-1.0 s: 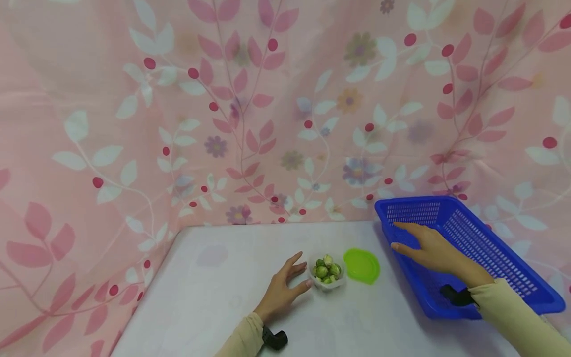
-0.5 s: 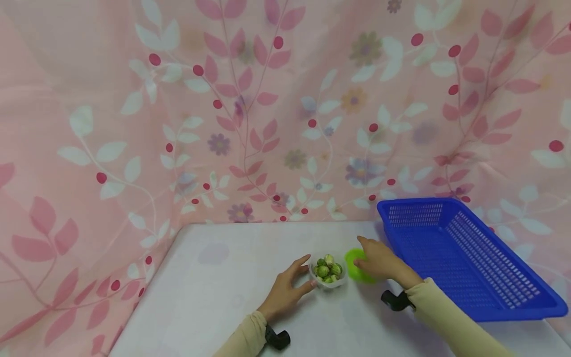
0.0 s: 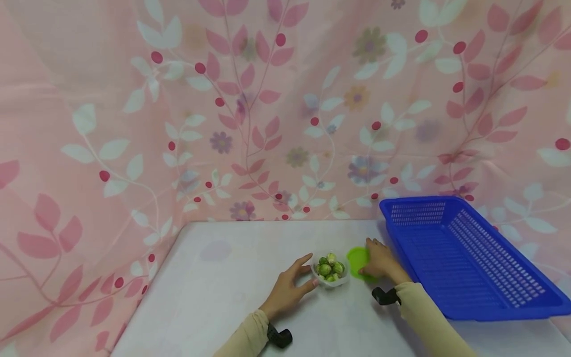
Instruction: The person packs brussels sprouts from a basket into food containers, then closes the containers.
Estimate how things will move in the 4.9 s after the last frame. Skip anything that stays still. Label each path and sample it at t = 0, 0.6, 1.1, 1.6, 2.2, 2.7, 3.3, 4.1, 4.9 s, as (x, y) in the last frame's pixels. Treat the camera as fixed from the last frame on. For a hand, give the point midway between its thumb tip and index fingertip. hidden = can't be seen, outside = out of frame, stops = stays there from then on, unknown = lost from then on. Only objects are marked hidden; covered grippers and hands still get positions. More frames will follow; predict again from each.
green plastic lid: (361, 263) (361, 264) (361, 252) (337, 258) (330, 264) stops
right hand: (364, 257) (360, 267) (359, 251) (334, 258) (327, 266) (329, 262) (332, 258) (333, 250) (336, 248)

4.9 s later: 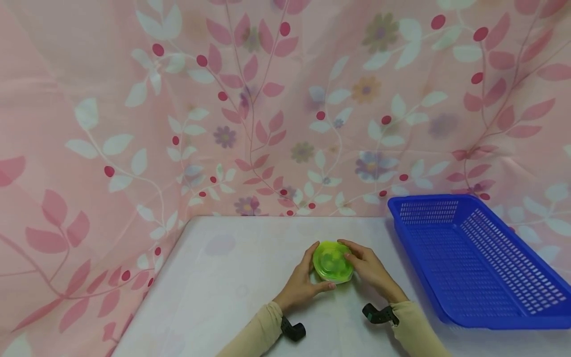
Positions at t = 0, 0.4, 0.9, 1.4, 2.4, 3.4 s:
right hand: (341, 247) (342, 242) (343, 242) (341, 244) (337, 258) unknown

